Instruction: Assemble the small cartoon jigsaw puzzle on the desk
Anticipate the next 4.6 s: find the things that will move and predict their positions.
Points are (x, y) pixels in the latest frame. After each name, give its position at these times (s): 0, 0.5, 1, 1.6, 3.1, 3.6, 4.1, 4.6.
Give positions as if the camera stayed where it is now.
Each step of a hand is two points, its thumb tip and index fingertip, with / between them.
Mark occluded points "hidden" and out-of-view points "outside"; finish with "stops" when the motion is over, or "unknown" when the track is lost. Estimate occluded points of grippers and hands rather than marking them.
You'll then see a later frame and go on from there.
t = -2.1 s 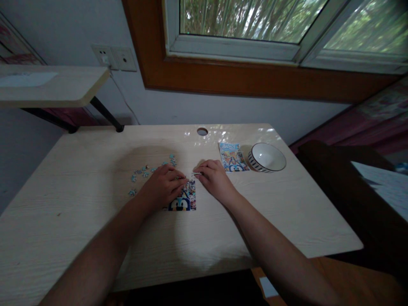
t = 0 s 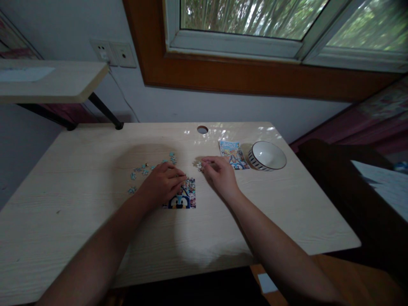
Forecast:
left hand: (182, 184)/(188, 179) (182, 184)/(189, 179) (182, 183)/(188, 179) (179, 180)/(184, 173) (166, 168)/(173, 166) (167, 173)/(172, 172) (153, 183)/(164, 176) (139, 177)/(148, 174)
right hand: (203, 163)/(201, 161) (202, 166)/(197, 160) (206, 166)/(198, 160) (207, 166)/(201, 163) (212, 165)/(206, 162) (208, 187)/(203, 175) (215, 197)/(205, 186) (219, 192)/(210, 185)

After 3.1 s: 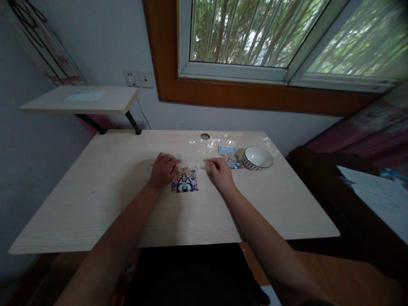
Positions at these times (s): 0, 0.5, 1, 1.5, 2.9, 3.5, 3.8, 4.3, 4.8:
left hand: (176, 164)/(181, 162) (176, 167)/(180, 167) (165, 175)/(173, 169) (155, 169)/(162, 167) (158, 171)/(164, 171) (161, 172)/(166, 172) (161, 174)/(168, 174) (166, 178)/(171, 178) (174, 177)/(180, 175)
right hand: (212, 163)/(208, 161) (208, 181)/(205, 171) (214, 188)/(206, 179) (217, 185)/(210, 179) (219, 185)/(214, 177) (214, 189)/(210, 178) (214, 188)/(208, 179) (216, 187)/(208, 181) (211, 174)/(204, 171)

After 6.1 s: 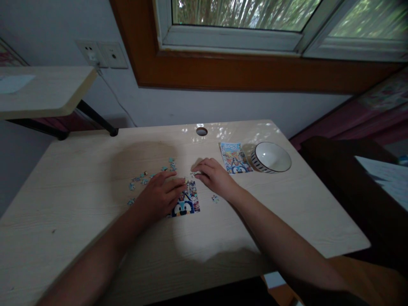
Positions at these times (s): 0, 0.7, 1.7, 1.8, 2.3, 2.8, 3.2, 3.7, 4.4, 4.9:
small jigsaw piece: (193, 174) (193, 173) (194, 173) (194, 173) (194, 174) (193, 176) (190, 183) stops
right hand: (196, 175)/(192, 173) (196, 175)/(192, 172) (197, 175)/(191, 172) (197, 174)/(192, 173) (197, 174)/(191, 173) (199, 176)/(189, 177) (193, 190)/(189, 181) (192, 192)/(190, 181) (192, 189)/(191, 181) (196, 179)/(194, 180)

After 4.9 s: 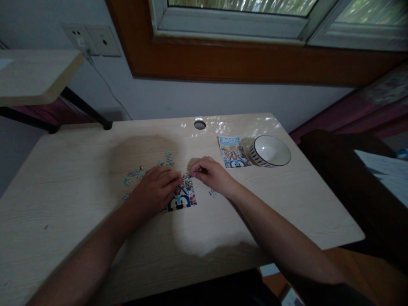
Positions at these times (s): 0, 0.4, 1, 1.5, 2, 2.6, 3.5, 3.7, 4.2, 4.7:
left hand: (174, 189)/(183, 181) (174, 190)/(184, 182) (178, 197)/(186, 190) stops
right hand: (193, 173)/(192, 175) (192, 185)/(189, 180) (193, 189)/(191, 181) (194, 188)/(191, 181) (194, 188)/(192, 181) (192, 184)/(191, 181) (202, 177)/(200, 179) (200, 175)/(199, 177) (194, 176)/(188, 176) (193, 177)/(188, 176)

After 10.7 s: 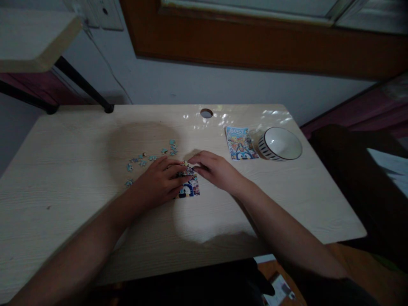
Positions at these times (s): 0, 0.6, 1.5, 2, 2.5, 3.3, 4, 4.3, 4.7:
right hand: (195, 168)/(188, 166) (194, 173)/(191, 172) (194, 172)/(191, 171) (195, 169)/(193, 171) (196, 170)/(192, 170) (196, 174)/(194, 172) (197, 162)/(194, 164) (199, 161)/(192, 161) (199, 165)/(190, 162)

